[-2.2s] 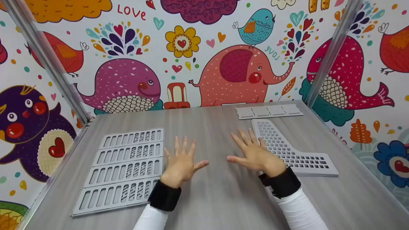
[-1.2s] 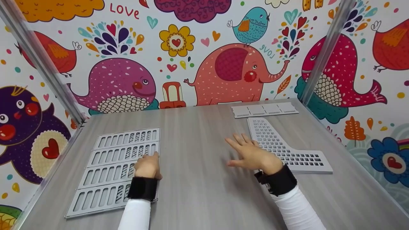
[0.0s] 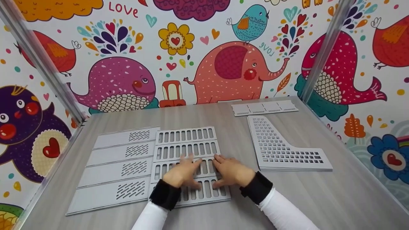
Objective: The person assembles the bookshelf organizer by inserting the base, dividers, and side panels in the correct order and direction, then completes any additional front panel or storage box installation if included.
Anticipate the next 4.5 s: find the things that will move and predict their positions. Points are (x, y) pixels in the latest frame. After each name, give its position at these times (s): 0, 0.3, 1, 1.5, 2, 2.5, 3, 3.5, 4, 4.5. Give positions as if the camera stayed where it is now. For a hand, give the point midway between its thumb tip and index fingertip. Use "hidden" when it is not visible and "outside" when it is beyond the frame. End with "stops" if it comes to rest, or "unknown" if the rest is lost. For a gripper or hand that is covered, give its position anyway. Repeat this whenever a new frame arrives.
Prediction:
gray slotted base panel: (189, 159) (194, 157) (196, 157) (195, 156) (194, 153) (204, 145) stops
gray L-shaped perforated divider: (276, 146) (276, 146) (276, 146) (275, 146) (277, 138) (254, 107) (244, 102) stops
left hand: (202, 176) (201, 177) (205, 178) (203, 177) (200, 174) (203, 172) (209, 172) (211, 171) stops
right hand: (213, 176) (218, 175) (254, 150) (276, 148) (281, 140) (263, 112) (252, 103) (252, 102) (252, 99) (253, 99)

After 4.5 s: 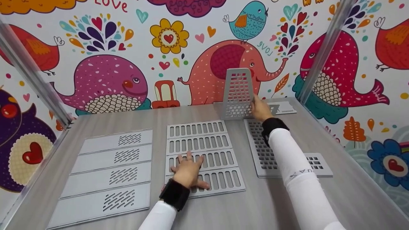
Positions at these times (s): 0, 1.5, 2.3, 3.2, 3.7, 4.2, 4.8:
gray L-shaped perforated divider: (243, 102) (235, 99) (217, 101) (192, 104) (190, 103) stops
right hand: (251, 101) (264, 106) (245, 109) (227, 122) (228, 125) (226, 116) (224, 124)

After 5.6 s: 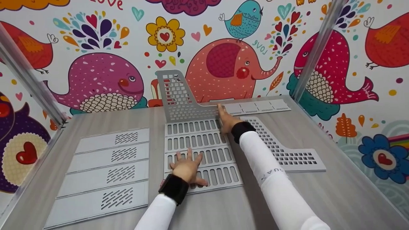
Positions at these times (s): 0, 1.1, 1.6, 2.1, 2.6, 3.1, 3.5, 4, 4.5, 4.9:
gray L-shaped perforated divider: (272, 144) (272, 144) (268, 148) (272, 144) (265, 134) (251, 118) (246, 115) (240, 114) (242, 112) (246, 113)
right hand: (221, 121) (223, 121) (261, 141) (267, 144) (264, 121) (254, 108) (251, 107) (240, 110) (244, 103) (245, 103)

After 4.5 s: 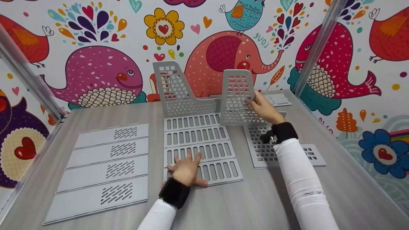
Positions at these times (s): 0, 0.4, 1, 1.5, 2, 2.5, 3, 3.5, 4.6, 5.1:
gray L-shaped perforated divider: (243, 107) (246, 107) (244, 106) (240, 104) (240, 104) (226, 105) (190, 109) (189, 108) (183, 110) (183, 109)
right hand: (245, 98) (245, 98) (244, 98) (242, 99) (259, 106) (248, 111) (226, 121) (229, 127) (225, 131) (261, 135)

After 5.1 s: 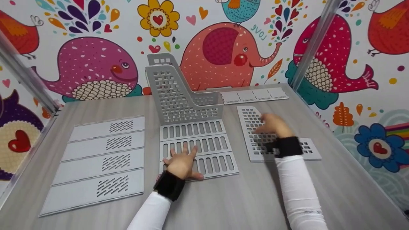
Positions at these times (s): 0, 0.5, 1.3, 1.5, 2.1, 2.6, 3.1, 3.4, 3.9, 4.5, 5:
gray L-shaped perforated divider: (264, 135) (263, 135) (269, 121) (262, 115) (248, 110) (248, 111) (246, 112) (249, 112) (238, 114) (236, 114) (230, 112)
right hand: (257, 129) (268, 137) (273, 120) (265, 115) (251, 111) (252, 113) (248, 111) (251, 111) (242, 112) (262, 118) (261, 123)

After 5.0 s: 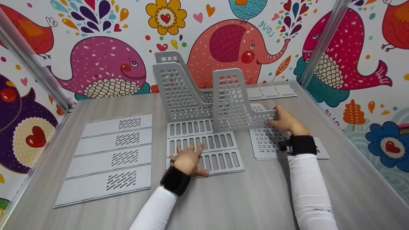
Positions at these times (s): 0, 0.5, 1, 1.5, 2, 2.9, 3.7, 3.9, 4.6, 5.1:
gray L-shaped perforated divider: (236, 110) (230, 110) (197, 114) (192, 114) (192, 114) (188, 115) stops
gray L-shaped perforated divider: (272, 136) (272, 136) (272, 136) (272, 136) (272, 136) (272, 136) (272, 136) (272, 136) (269, 129) (260, 118)
right hand: (268, 120) (261, 121) (234, 127) (237, 127) (235, 140) (233, 139) (238, 133) (262, 132) (278, 135) (270, 124)

